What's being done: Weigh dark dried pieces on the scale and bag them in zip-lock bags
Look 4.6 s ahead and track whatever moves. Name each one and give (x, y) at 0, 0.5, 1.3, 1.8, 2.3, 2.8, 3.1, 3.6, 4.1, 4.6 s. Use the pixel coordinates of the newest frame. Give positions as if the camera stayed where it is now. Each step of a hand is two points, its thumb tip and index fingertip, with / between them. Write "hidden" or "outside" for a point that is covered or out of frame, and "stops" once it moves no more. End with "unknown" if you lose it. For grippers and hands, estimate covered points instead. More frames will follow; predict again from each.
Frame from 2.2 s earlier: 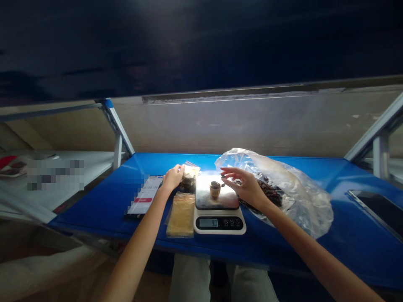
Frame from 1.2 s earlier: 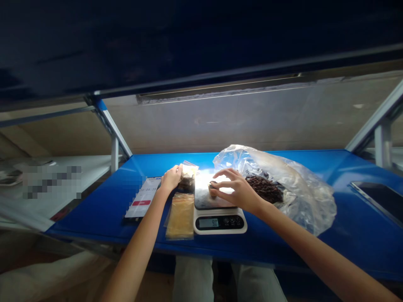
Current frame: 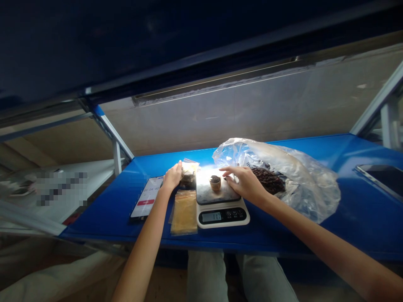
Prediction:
right hand: (228, 177)/(218, 171) (228, 177)/(219, 169) (224, 173)/(222, 159) (221, 177)/(217, 167) (221, 178)/(213, 172) (217, 184)/(209, 174) (216, 184)/(208, 174) (221, 181)/(209, 178) (241, 162)/(236, 156) (240, 175)/(235, 161)

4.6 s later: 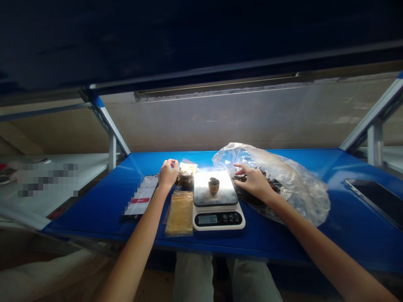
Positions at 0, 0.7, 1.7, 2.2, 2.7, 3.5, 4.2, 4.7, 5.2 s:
right hand: (237, 180)/(233, 165) (234, 181)/(231, 168) (235, 178)/(229, 168) (235, 180)/(228, 170) (233, 181)/(228, 172) (233, 181)/(227, 173) (235, 180)/(229, 171) (238, 181)/(231, 173) (237, 180)/(232, 174)

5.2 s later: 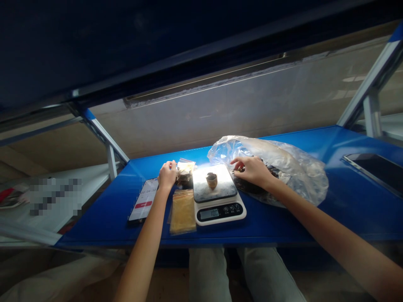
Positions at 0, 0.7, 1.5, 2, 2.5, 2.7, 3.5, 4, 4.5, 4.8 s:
left hand: (173, 162)/(176, 166) (173, 161)/(177, 166) (175, 161)/(178, 165) (175, 161)/(178, 165) (174, 161)/(177, 165) (174, 161)/(177, 165) (173, 161)/(177, 165) (169, 159)/(173, 161) (182, 199)/(179, 193) (179, 201)/(179, 201)
right hand: (236, 172)/(231, 166) (237, 172)/(230, 167) (215, 171)/(211, 168) (214, 172)/(209, 168) (229, 160)/(226, 151) (237, 161)/(232, 154) (240, 164)/(235, 160) (237, 162)/(235, 158) (236, 163)/(233, 158) (235, 162)/(232, 153)

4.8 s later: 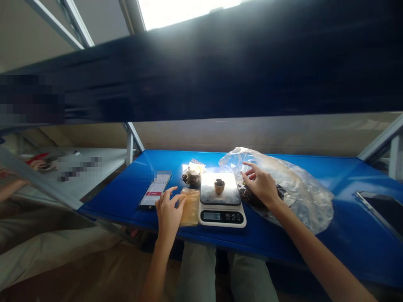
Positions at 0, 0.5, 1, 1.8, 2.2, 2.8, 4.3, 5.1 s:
small clear zip-lock bag: hidden (202, 273) outside (190, 262) (191, 266) (236, 270) (187, 232) (210, 216)
left hand: (184, 197)/(184, 197) (189, 243)/(188, 249) outside (194, 282)/(194, 300) (193, 297)/outside outside (194, 247)/(198, 222) (211, 214)/(216, 202)
right hand: (243, 173)/(242, 164) (225, 200)/(221, 199) outside (196, 298)/(202, 257) outside/(208, 254) (249, 300)/(252, 292) (187, 247)/(179, 254) (229, 218)/(222, 214)

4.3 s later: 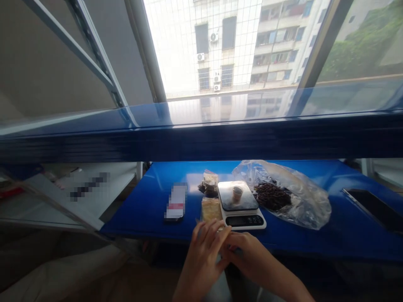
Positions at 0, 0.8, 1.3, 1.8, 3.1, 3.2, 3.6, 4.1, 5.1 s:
small tan cup: (237, 195) (237, 195) (238, 196) (241, 193) (251, 205) (251, 204) (251, 205) (253, 205) (255, 205)
small clear zip-lock bag: (220, 239) (238, 222) (234, 214) (233, 211) (238, 215) (238, 215) (238, 217) (240, 218) (242, 219)
left hand: (230, 251)/(232, 229) (239, 220)/(242, 209) (233, 206)/(232, 202) (239, 208)/(235, 202) (248, 210)/(242, 202) (248, 210)/(242, 202) (248, 210)/(240, 204) (252, 214)/(241, 205) (252, 215)/(247, 215)
right hand: (223, 253)/(217, 260) (255, 222)/(247, 219) (236, 198)/(231, 184) (236, 196)/(236, 183) (245, 210)/(244, 200) (245, 209)/(245, 200) (245, 210)/(244, 199) (250, 207)/(245, 196) (251, 205)/(245, 195)

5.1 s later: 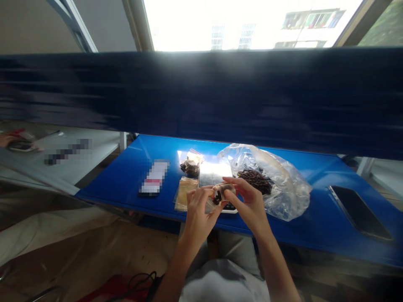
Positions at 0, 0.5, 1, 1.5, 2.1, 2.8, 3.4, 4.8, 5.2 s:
left hand: (224, 200)/(218, 200) (223, 198)/(218, 192) (224, 199)/(217, 189) (224, 199)/(216, 200) (223, 198)/(216, 186) (221, 198)/(215, 193) (219, 197)/(216, 192) (221, 198)/(220, 192) (222, 199)/(217, 193)

